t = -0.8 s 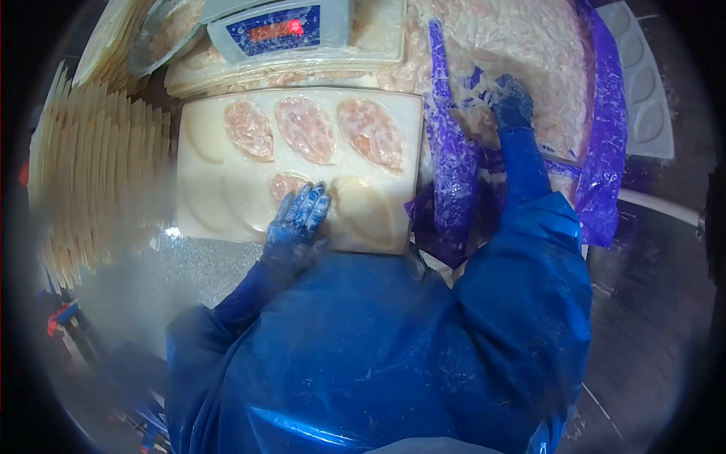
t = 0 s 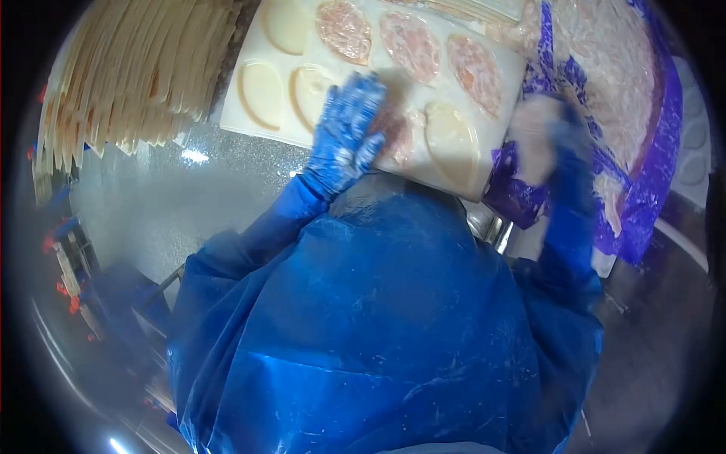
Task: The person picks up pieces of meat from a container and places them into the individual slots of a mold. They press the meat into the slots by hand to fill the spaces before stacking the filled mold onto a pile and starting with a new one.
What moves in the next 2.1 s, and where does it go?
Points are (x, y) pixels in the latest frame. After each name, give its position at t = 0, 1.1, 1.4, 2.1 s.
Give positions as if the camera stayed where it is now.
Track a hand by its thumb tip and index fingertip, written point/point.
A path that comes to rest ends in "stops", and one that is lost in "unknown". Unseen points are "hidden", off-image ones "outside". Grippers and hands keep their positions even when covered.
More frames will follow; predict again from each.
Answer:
handful of raw meat pieces: (535, 131) (465, 158) stops
left hand: (389, 142)/(399, 99) (455, 153)/(474, 105) (454, 150)/(473, 104) (452, 147)/(473, 106)
right hand: (527, 115)/(522, 104) (576, 113)/(577, 103) (592, 116)/(598, 108) (605, 103)/(613, 98)

